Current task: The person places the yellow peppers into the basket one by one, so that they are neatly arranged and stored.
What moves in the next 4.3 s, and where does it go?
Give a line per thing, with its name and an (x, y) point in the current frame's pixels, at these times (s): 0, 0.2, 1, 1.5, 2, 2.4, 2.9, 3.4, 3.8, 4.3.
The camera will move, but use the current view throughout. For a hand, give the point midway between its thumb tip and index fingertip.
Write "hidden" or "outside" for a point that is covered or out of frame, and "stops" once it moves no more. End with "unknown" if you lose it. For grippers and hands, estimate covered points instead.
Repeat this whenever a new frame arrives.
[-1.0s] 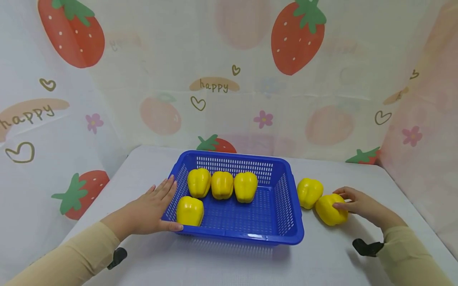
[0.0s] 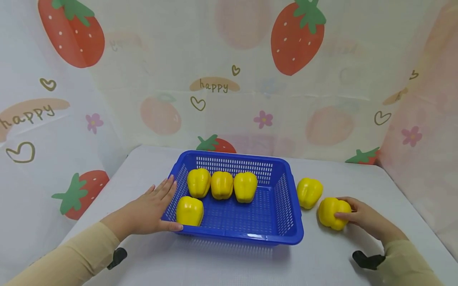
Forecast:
yellow bell pepper: (334, 214) (333, 214) (331, 214) (335, 210) (334, 194) (320, 182) (293, 177) (270, 178) (253, 183) (237, 188)
right hand: (324, 202) (323, 202) (323, 203) (327, 200) (326, 187) (314, 176) (289, 172) (267, 172) (250, 176) (235, 181)

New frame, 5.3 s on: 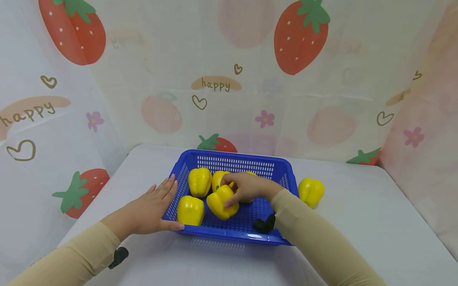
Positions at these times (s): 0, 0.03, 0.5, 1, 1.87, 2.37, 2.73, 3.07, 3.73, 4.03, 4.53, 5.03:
yellow bell pepper: (223, 203) (223, 203) (222, 209) (222, 212) (221, 212) (223, 215) (220, 215) stops
right hand: (220, 194) (220, 194) (218, 199) (217, 203) (218, 201) (221, 205) (222, 205) (221, 204) (221, 204) (221, 201) (225, 191) (239, 180)

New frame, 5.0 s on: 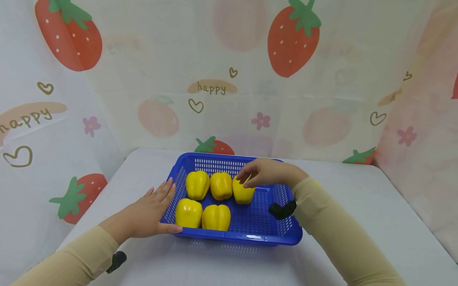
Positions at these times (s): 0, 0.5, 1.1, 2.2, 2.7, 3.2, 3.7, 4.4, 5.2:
yellow bell pepper: (308, 193) (308, 193) (308, 193) (308, 193) (308, 193) (307, 194) (306, 194) (304, 195) (312, 184)
right hand: (236, 182) (258, 173) (285, 171) (308, 175) (308, 178) (304, 180) (300, 184) (296, 185) (306, 177)

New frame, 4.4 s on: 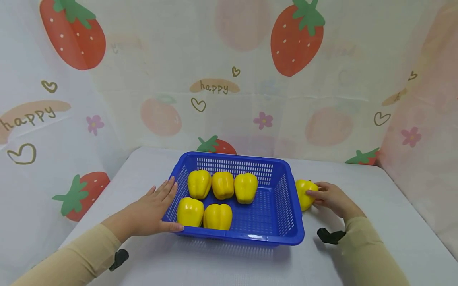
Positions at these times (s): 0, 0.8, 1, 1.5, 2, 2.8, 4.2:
yellow bell pepper: (306, 195) (314, 184) (315, 180) (315, 169) (303, 165) (277, 170) (247, 194)
right hand: (299, 186) (309, 177) (310, 172) (309, 161) (297, 157) (273, 161) (244, 183)

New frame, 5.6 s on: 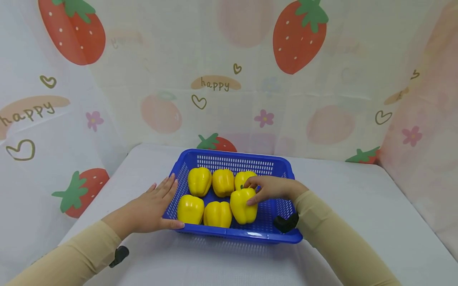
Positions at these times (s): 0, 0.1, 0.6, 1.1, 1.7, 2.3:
yellow bell pepper: (243, 206) (244, 207) (246, 215) (248, 216) (247, 216) hidden
right hand: (241, 193) (241, 194) (244, 202) (247, 204) (247, 206) unknown

